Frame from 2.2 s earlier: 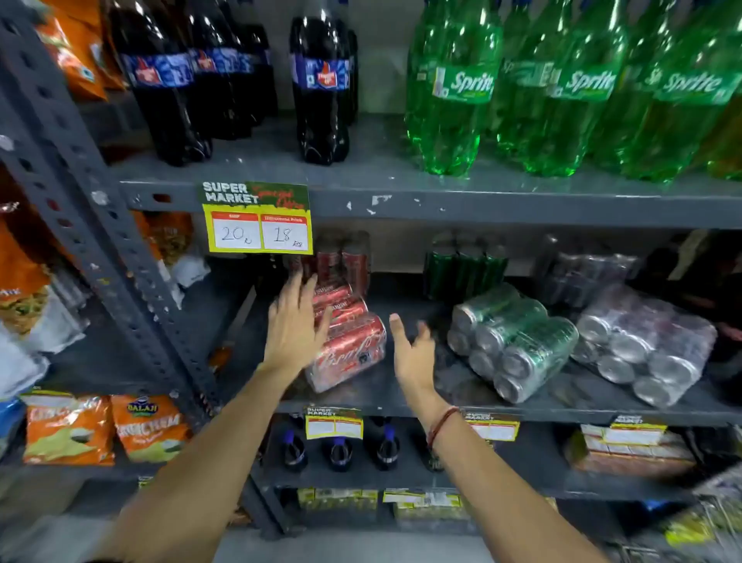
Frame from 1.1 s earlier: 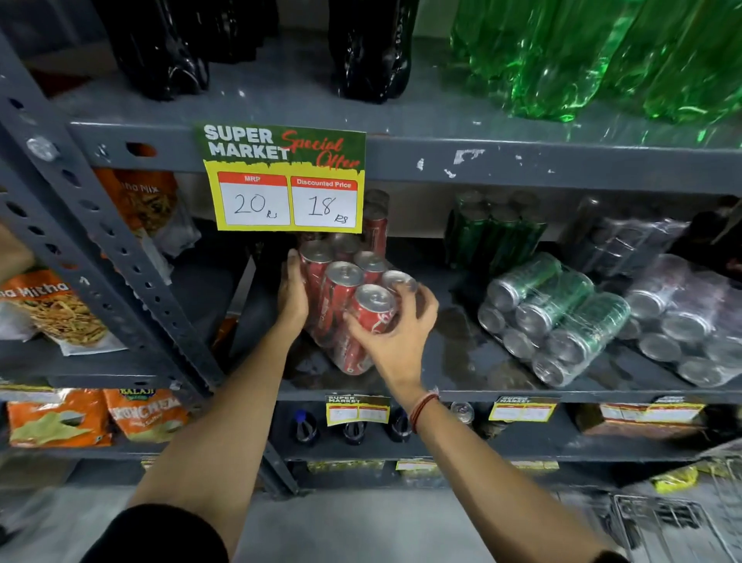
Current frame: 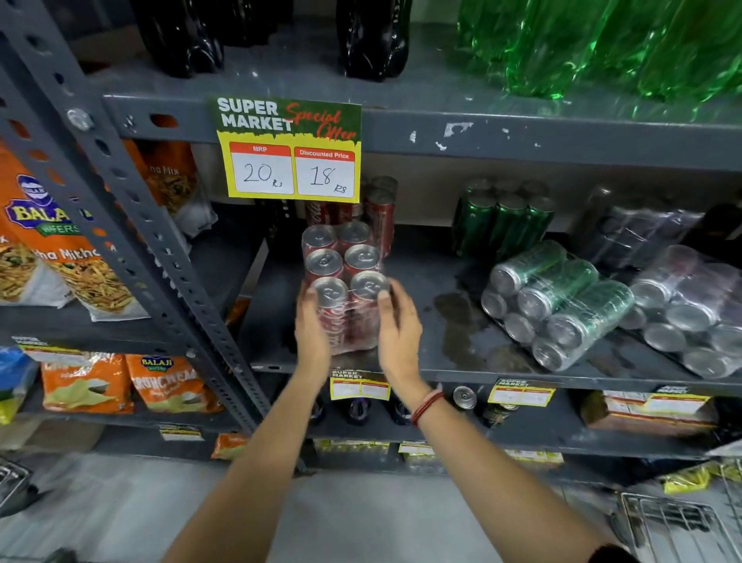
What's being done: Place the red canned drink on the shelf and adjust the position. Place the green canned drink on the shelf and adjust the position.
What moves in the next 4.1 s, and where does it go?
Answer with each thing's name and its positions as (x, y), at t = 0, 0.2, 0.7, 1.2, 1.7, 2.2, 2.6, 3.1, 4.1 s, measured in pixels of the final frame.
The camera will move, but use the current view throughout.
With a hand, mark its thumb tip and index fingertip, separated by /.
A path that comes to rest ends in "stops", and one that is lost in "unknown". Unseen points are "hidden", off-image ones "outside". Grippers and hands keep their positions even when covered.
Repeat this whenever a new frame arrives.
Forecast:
six-pack of red Coca-Cola cans: (344, 284) (339, 283) (336, 282) (338, 277) (334, 277) (310, 286) stops
six-pack of green cans: (554, 305) (554, 305) (554, 305) (554, 305) (554, 305) (554, 305) (555, 303) (560, 286) (554, 300)
left hand: (319, 282)/(328, 286) (286, 266)/(323, 278) (331, 283)/(290, 302) (300, 260)/(313, 264) (302, 265)/(279, 258) (531, 247)/(507, 227) (552, 255)/(509, 257) (519, 275)/(499, 259) (590, 335)/(545, 318)
right hand: (382, 293)/(386, 280) (342, 315)/(354, 293) (361, 249)/(370, 233) (361, 270)/(391, 260) (415, 272)/(430, 267) (609, 294)/(635, 309) (593, 289)/(580, 317) (578, 301)/(632, 272) (610, 279)/(594, 276)

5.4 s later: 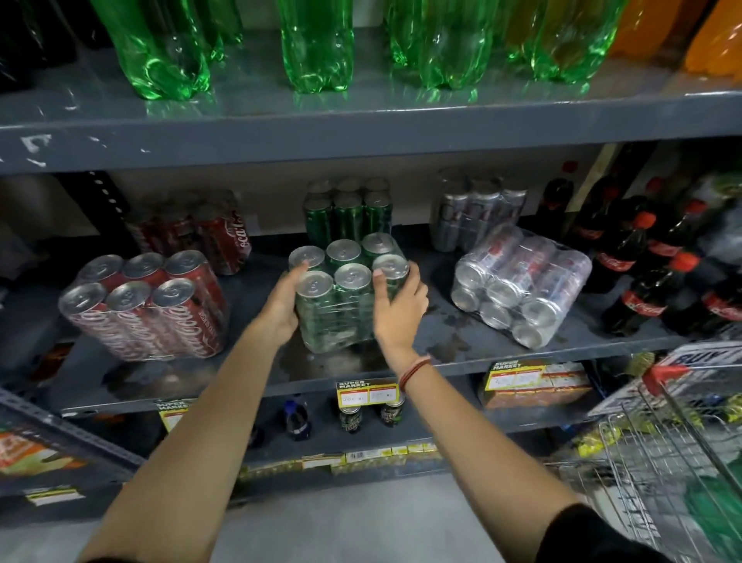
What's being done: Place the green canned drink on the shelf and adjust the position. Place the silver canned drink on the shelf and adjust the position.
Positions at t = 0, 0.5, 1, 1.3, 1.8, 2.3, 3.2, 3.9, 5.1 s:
six-pack of silver Diet Coke cans: (521, 284) (521, 284) (514, 283) (514, 284) (517, 275) (518, 275) (512, 272) (505, 271) (521, 298)
left hand: (311, 261)/(324, 270) (309, 245)/(307, 250) (497, 232)/(478, 227) (516, 246)/(483, 257) (483, 288)/(466, 259) (517, 303)/(491, 284) (515, 316)/(473, 298) (486, 319)/(453, 283) (495, 356)/(463, 310)
right hand: (377, 272)/(408, 264) (437, 264)/(454, 257) (551, 271)/(552, 297) (547, 270)/(538, 294) (533, 298)/(585, 261) (582, 246)/(576, 241) (580, 263)/(573, 263) (533, 298)/(548, 284) (545, 352)/(563, 317)

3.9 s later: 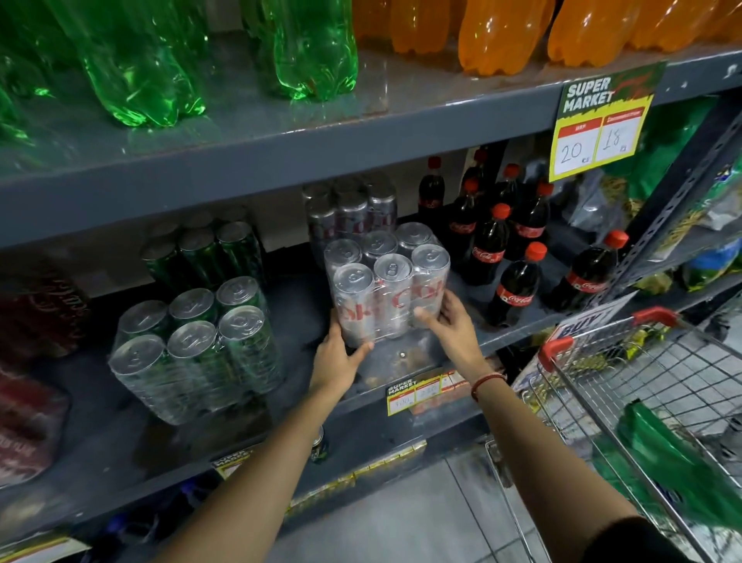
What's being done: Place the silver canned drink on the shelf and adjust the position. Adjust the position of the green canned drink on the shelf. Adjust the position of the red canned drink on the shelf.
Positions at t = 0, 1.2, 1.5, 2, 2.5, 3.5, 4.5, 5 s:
six-pack of red Coca-Cola cans: (28, 424) (28, 424) (28, 424) (28, 424) (28, 424) (28, 424) (28, 424) (25, 398)
six-pack of green cans: (197, 349) (197, 349) (197, 349) (197, 349) (206, 350) (221, 377) (227, 375) (227, 375)
six-pack of silver Diet Coke cans: (387, 284) (406, 310) (407, 311) (422, 304) stops
left hand: (373, 342)/(335, 309) (387, 381)/(347, 338) (388, 381)/(347, 338) (292, 388)/(281, 371) (205, 411)/(153, 378) (204, 459)/(159, 409) outside outside
right hand: (414, 311)/(430, 290) (437, 363)/(449, 321) (437, 362)/(449, 322) (406, 382)/(415, 372) (238, 397)/(289, 334) (266, 430)/(290, 368) (145, 471)/(163, 447) outside/(36, 419)

